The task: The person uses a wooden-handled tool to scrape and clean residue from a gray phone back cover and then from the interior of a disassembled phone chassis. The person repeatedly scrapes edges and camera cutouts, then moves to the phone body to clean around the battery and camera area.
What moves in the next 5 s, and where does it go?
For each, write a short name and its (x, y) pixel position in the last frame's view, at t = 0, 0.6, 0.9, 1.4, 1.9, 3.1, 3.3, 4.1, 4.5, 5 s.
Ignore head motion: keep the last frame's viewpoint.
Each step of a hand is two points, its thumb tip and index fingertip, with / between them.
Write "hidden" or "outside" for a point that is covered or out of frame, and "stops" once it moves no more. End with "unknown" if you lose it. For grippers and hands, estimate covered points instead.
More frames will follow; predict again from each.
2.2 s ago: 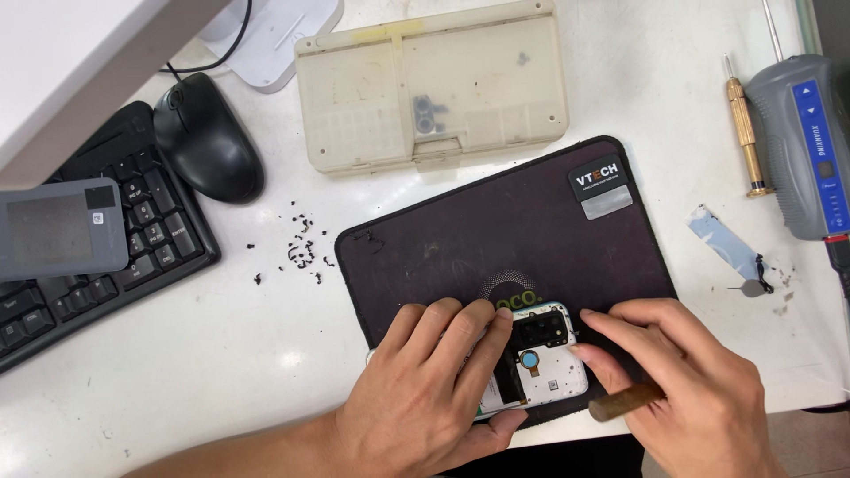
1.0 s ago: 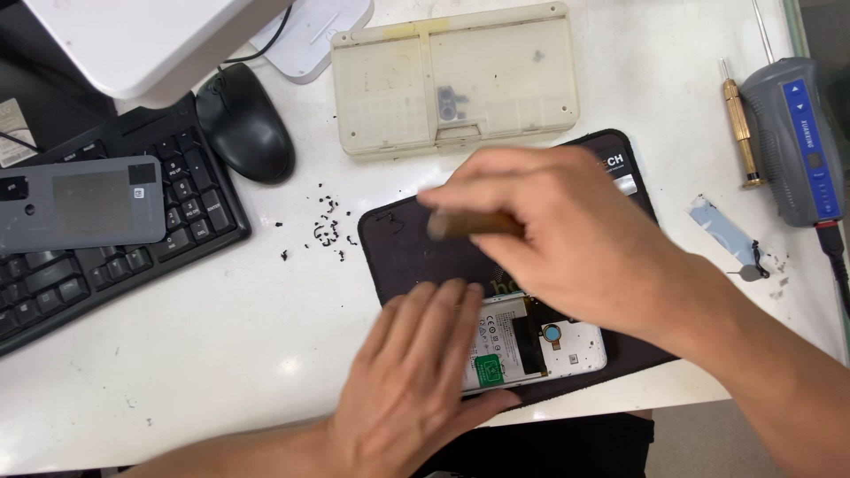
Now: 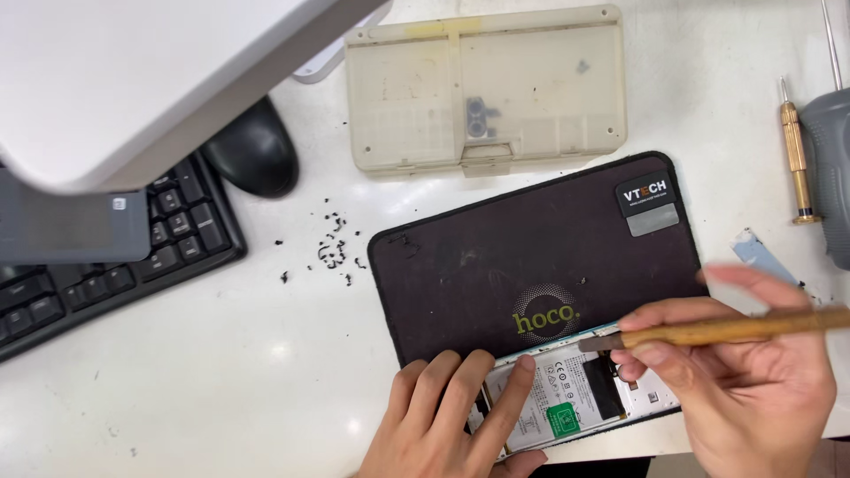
wooden-handled scraper: (717, 331) (733, 344) (736, 331) (750, 331) (721, 325) (720, 343) (704, 335) (703, 345) stops
left hand: (544, 458)/(520, 369) (542, 438)/(506, 369) (549, 453)/(506, 368) (551, 461)/(510, 365) (551, 463)/(508, 367) (555, 454)/(515, 365) stops
right hand: (660, 341)/(708, 284) (654, 349)/(664, 327) (657, 319)/(783, 280) (670, 314)/outside (643, 315)/(819, 252) (639, 330)/(806, 292) (633, 327)/(796, 278) (626, 327)/(770, 289) (632, 328)/(780, 295) (632, 325)/(783, 290)

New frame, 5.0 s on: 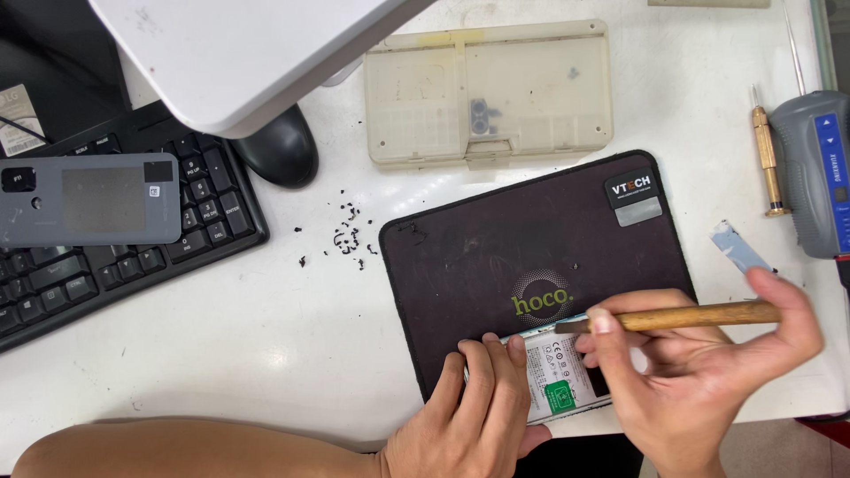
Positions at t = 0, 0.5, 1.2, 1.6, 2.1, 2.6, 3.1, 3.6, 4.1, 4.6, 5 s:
wooden-handled scraper: (672, 317) (666, 320) (675, 321) (703, 325) (658, 324) (655, 317) (640, 321) (675, 327) (651, 332) (683, 314) (669, 313)
right hand: (610, 307)/(730, 267) (602, 309)/(726, 270) (617, 308)/(742, 274) (626, 302)/(770, 273) (596, 312)/(711, 277) (597, 310)/(712, 269) (584, 312)/(692, 273) (604, 311)/(731, 287) (595, 316)/(712, 290) (619, 316)/(757, 247) (607, 319)/(721, 249)

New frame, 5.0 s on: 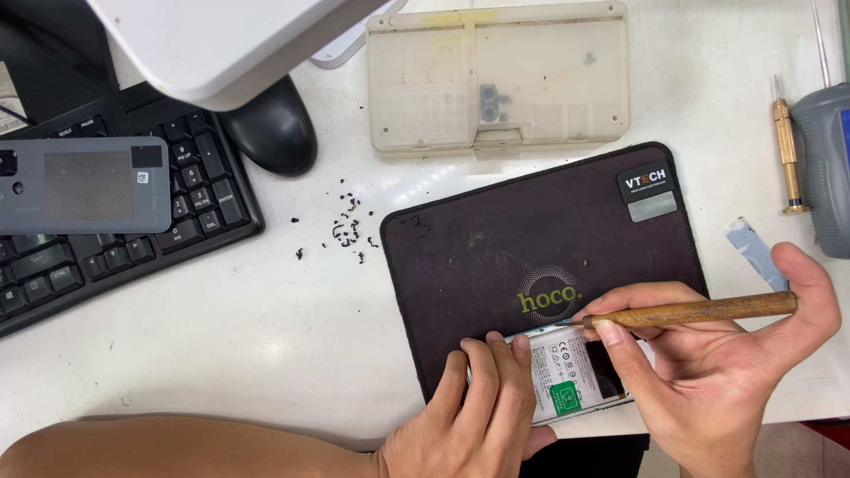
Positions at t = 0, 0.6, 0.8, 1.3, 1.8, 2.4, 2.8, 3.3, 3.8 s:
wooden-handled scraper: (683, 312) (679, 321) (664, 330) (686, 324) (721, 319) (708, 313) (687, 314) (636, 321) (682, 345)
left hand: (553, 429)/(513, 342) (554, 428)/(512, 342) (552, 425)/(512, 341) (552, 424)/(511, 341) (545, 443)/(511, 345) (531, 443)/(497, 361) (529, 440)/(497, 356) stops
right hand: (616, 317)/(741, 246) (604, 323)/(720, 269) (598, 328)/(714, 278) (607, 323)/(730, 271) (643, 321)/(793, 253) (638, 302)/(793, 253) (617, 306)/(763, 260) (573, 320)/(696, 273) (622, 313)/(770, 295)

